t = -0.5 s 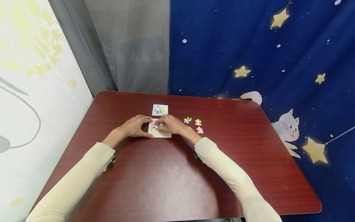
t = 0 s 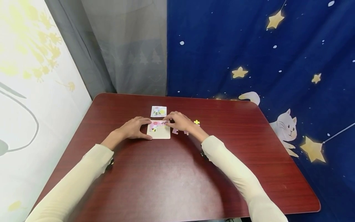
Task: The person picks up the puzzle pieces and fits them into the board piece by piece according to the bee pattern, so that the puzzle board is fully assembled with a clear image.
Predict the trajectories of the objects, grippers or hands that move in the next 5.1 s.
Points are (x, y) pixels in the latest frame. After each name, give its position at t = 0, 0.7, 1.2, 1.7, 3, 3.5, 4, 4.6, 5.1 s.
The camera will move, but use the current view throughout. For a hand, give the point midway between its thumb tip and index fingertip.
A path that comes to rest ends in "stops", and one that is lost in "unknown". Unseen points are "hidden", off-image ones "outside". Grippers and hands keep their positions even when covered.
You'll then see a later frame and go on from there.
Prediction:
yellow, black and blue puzzle piece: hidden hidden (185, 122) (185, 121) (181, 120) (177, 120) (171, 123) (164, 126) (161, 127)
right hand: (161, 123) (176, 118) (181, 120) (181, 121) (177, 121) (173, 120) (168, 122) (161, 125) (158, 126)

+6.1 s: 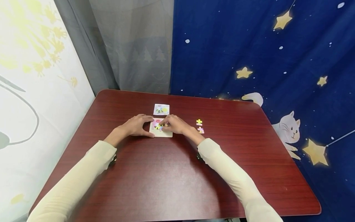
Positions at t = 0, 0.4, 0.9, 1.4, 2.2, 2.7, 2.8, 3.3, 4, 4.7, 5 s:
right hand: (157, 127) (157, 127) (157, 127) (158, 127) (158, 127) (158, 127) (159, 126) (166, 124) (181, 121) (192, 121) (194, 121)

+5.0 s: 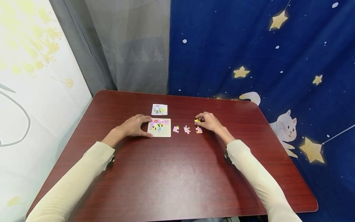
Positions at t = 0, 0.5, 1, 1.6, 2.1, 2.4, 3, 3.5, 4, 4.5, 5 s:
yellow puzzle piece: (197, 121) (194, 120) (190, 120) (187, 121) (182, 122) (178, 122) (170, 124) (165, 126) stops
right hand: (192, 121) (190, 121) (187, 120) (184, 121) (179, 121) (175, 122) (167, 125) (163, 126) stops

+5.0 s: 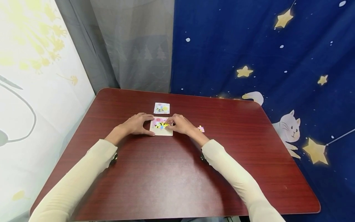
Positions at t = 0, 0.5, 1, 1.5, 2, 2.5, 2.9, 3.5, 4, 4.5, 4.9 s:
pink corner puzzle piece: (178, 128) (178, 128) (178, 128) (178, 128) (178, 128) (178, 128) (178, 128) (178, 127) (178, 126) (174, 125) (169, 126)
right hand: (162, 126) (162, 127) (162, 127) (162, 127) (164, 126) (169, 124) (174, 127) (174, 128) (174, 127) (170, 126) (164, 126)

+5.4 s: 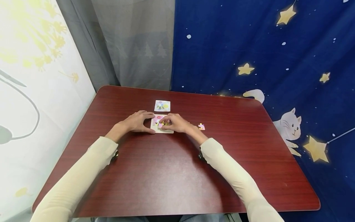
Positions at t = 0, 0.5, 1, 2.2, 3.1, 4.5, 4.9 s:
right hand: (157, 126) (153, 128) (151, 129) (154, 127) (175, 121) (181, 124) (180, 125)

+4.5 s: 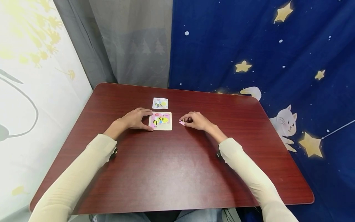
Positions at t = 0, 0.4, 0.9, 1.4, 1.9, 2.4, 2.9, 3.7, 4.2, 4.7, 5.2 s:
pink edge puzzle piece with dark markings: (183, 122) (182, 122) (180, 123) (178, 122) (172, 122) (166, 123) (162, 125) (160, 125) stops
right hand: (179, 122) (178, 123) (176, 123) (174, 122) (169, 121) (161, 123) (158, 124) stops

